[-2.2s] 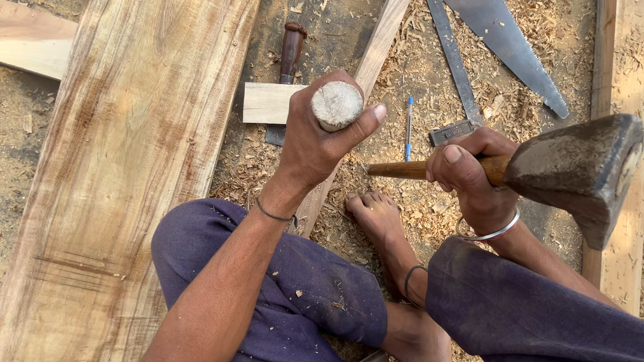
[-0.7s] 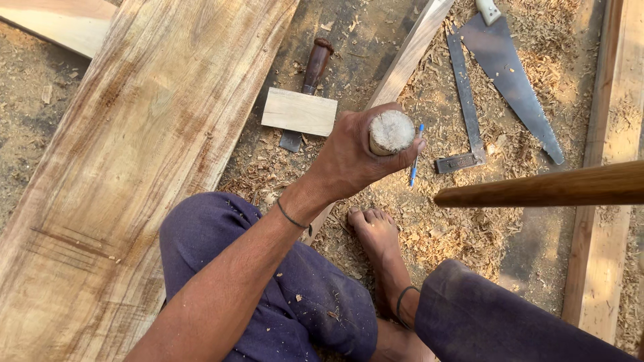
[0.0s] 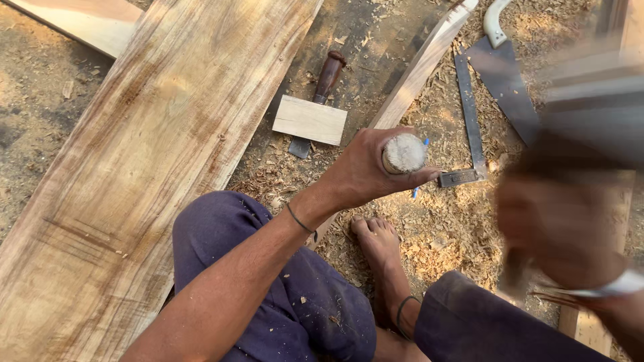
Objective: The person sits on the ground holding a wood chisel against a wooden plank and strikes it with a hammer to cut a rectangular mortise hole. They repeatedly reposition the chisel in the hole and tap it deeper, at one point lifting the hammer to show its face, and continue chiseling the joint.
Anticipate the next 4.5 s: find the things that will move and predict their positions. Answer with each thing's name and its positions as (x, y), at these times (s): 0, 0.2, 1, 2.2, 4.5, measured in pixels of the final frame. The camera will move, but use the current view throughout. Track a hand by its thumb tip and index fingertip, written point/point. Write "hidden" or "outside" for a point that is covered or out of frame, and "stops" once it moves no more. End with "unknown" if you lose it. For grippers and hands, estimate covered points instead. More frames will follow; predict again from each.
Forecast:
chisel with pale round-topped wooden handle: (404, 155) (402, 156) (393, 163) (373, 127) (407, 153)
adze-style hammer with wooden handle: (569, 166) (488, 161) (611, 229) (530, 236) (610, 245)
left hand: (438, 178)/(421, 151) (434, 180)/(422, 157) (418, 184)/(405, 174) (416, 149)/(394, 155) (437, 178)/(420, 167)
right hand: (408, 221)/(404, 212) (477, 200)/(473, 187) (384, 215)/(384, 210) (474, 205)/(468, 223) (363, 220)/(365, 216)

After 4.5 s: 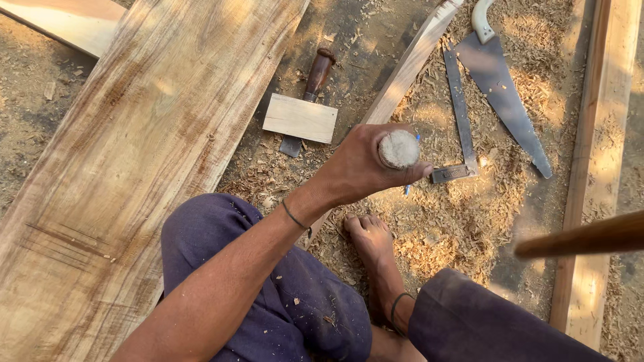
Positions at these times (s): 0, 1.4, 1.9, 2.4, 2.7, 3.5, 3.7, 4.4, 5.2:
chisel with pale round-topped wooden handle: (399, 150) (386, 158) (409, 159) (372, 132) (371, 134) (384, 149) (385, 157) (395, 158) (394, 166)
adze-style hammer with wooden handle: (599, 236) (544, 155) (516, 218) (508, 235) (504, 232) (506, 238) (539, 223) (595, 238) (598, 161)
left hand: (429, 173)/(412, 164) (418, 176)/(400, 166) (437, 161)/(414, 160) (414, 148)/(384, 158) (412, 150)/(382, 159) (422, 164)/(398, 168) (423, 172)/(406, 168) (424, 174)/(406, 167) (422, 185)/(403, 176)
right hand: (357, 218)/(359, 214) (483, 187)/(465, 194) (460, 199)/(459, 213) (459, 206)/(452, 225) (455, 206)/(451, 225) (460, 225)/(455, 239) (483, 206)/(481, 225) (384, 217)/(383, 212) (353, 223)/(352, 218)

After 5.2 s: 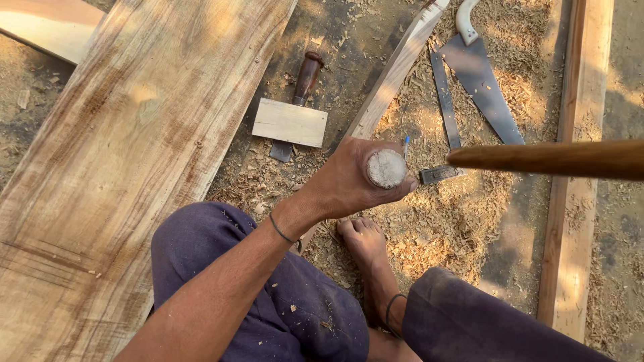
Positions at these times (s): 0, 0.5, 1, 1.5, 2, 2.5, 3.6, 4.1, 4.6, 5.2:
chisel with pale round-topped wooden handle: (385, 169) (382, 171) (383, 166) (370, 143) (362, 137) (362, 139) (398, 164) (384, 164) stops
adze-style hammer with wooden handle: (579, 159) (580, 217) (485, 178) (510, 236) (509, 239) (504, 240) (505, 241) (552, 234) (580, 234) (575, 224)
left hand: (414, 188)/(394, 179) (409, 191)/(391, 185) (410, 179)/(397, 169) (400, 168)/(384, 169) (401, 152)/(378, 160) (402, 153)/(380, 162) (427, 177)/(406, 170) (415, 180)/(398, 172) (417, 178)/(401, 169) (416, 184)/(398, 178)
right hand: (345, 225)/(344, 220) (350, 222)/(345, 211) (440, 205)/(450, 220) (459, 213)/(454, 228) (461, 209)/(456, 227) (459, 209)/(452, 227) (450, 213)/(443, 228) (551, 218)/(538, 220) (370, 218)/(368, 208) (345, 224)/(344, 220)

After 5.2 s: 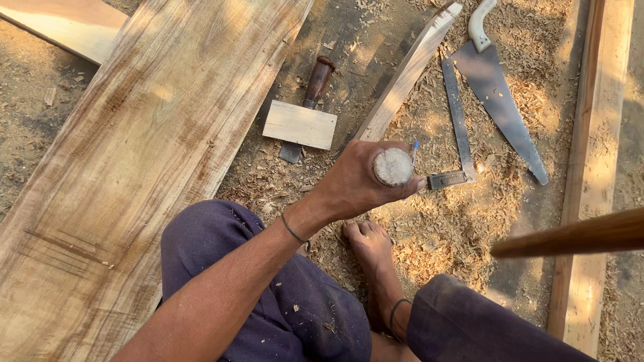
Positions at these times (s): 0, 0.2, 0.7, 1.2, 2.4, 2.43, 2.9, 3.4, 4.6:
chisel with pale round-topped wooden handle: (392, 167) (391, 167) (387, 171) (383, 162) (370, 140) (371, 139) (387, 162) (384, 164) (381, 174)
adze-style hammer with wooden handle: (589, 235) (570, 203) (586, 174) (538, 179) (510, 233) (510, 233) (510, 231) (560, 225) (579, 235)
left hand: (424, 188)/(405, 181) (422, 186)/(413, 164) (416, 186)/(397, 180) (415, 170)/(397, 166) (413, 155)/(393, 158) (413, 154)/(393, 157) (421, 172)/(403, 174) (420, 180)/(406, 174) (413, 189)/(391, 187)
right hand: (352, 227)/(350, 223) (389, 228)/(387, 218) (351, 231)/(348, 224) (473, 199)/(471, 205) (463, 204)/(462, 225) (463, 204)/(461, 224) (462, 203)/(457, 221) (586, 191)/(594, 235) (545, 184)/(550, 206)

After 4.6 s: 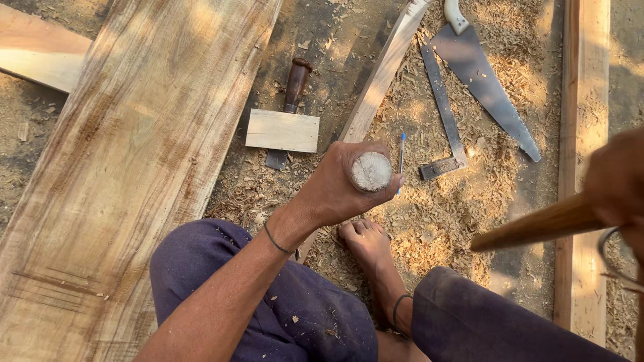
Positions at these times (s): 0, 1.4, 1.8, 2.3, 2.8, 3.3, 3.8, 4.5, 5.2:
chisel with pale round-topped wooden handle: (370, 172) (359, 152) (353, 150) (346, 142) (344, 141) (345, 142) (334, 179) (376, 189) (346, 192)
adze-style hammer with wooden handle: (574, 215) (544, 195) (564, 170) (551, 178) (542, 182) (533, 184) (401, 166) (579, 198) (425, 201)
left hand: (404, 184)/(382, 184) (396, 164)/(379, 171) (391, 158)/(372, 168) (386, 151)/(368, 161) (385, 150)/(365, 160) (385, 151)/(363, 161) (384, 175)/(374, 161) (401, 200)/(386, 195) (381, 198)/(373, 187)
right hand: (534, 167)/(542, 188) (477, 198)/(482, 206) (527, 187)/(510, 190) (508, 196)/(497, 205) (496, 200)/(491, 211) (487, 202)/(479, 208) (389, 198)/(394, 175) (530, 183)/(527, 204) (417, 232)/(417, 208)

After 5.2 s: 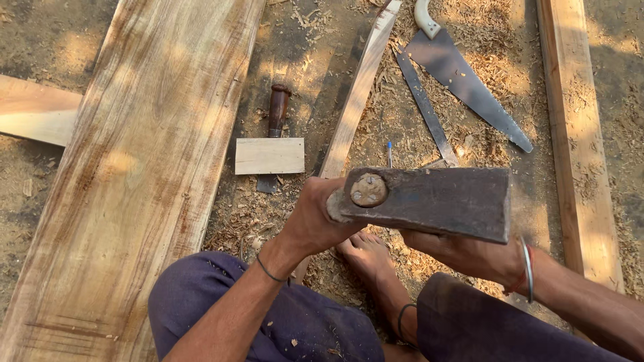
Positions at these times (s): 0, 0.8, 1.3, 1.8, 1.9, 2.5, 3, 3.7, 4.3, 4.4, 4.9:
chisel with pale round-topped wooden handle: (337, 207) (336, 181) (362, 111) (363, 111) (361, 113) (334, 110) (351, 119) (331, 118) (376, 111) stops
adze-style hammer with wooden handle: (418, 206) (488, 232) (485, 219) (491, 208) (504, 220) (508, 230) (485, 220) (457, 221) (507, 163) (508, 163) (498, 125)
left hand: (371, 209)/(363, 199) (378, 177)/(362, 179) (383, 118)/(379, 122) (379, 112)/(377, 117) (378, 120)/(374, 125) (369, 117)/(362, 123) (377, 126)/(369, 123) (359, 125)/(349, 130) (396, 120)/(387, 119) (400, 122)/(391, 122) (398, 121)/(390, 124)
right hand: (414, 238)/(411, 214) (419, 215)/(423, 226) (435, 207)/(438, 224) (445, 200)/(450, 218) (452, 200)/(454, 220) (465, 212)/(466, 232) (439, 202)/(444, 226) (419, 204)/(419, 220) (488, 133)/(501, 171) (492, 96)/(505, 137) (466, 72)/(479, 91)

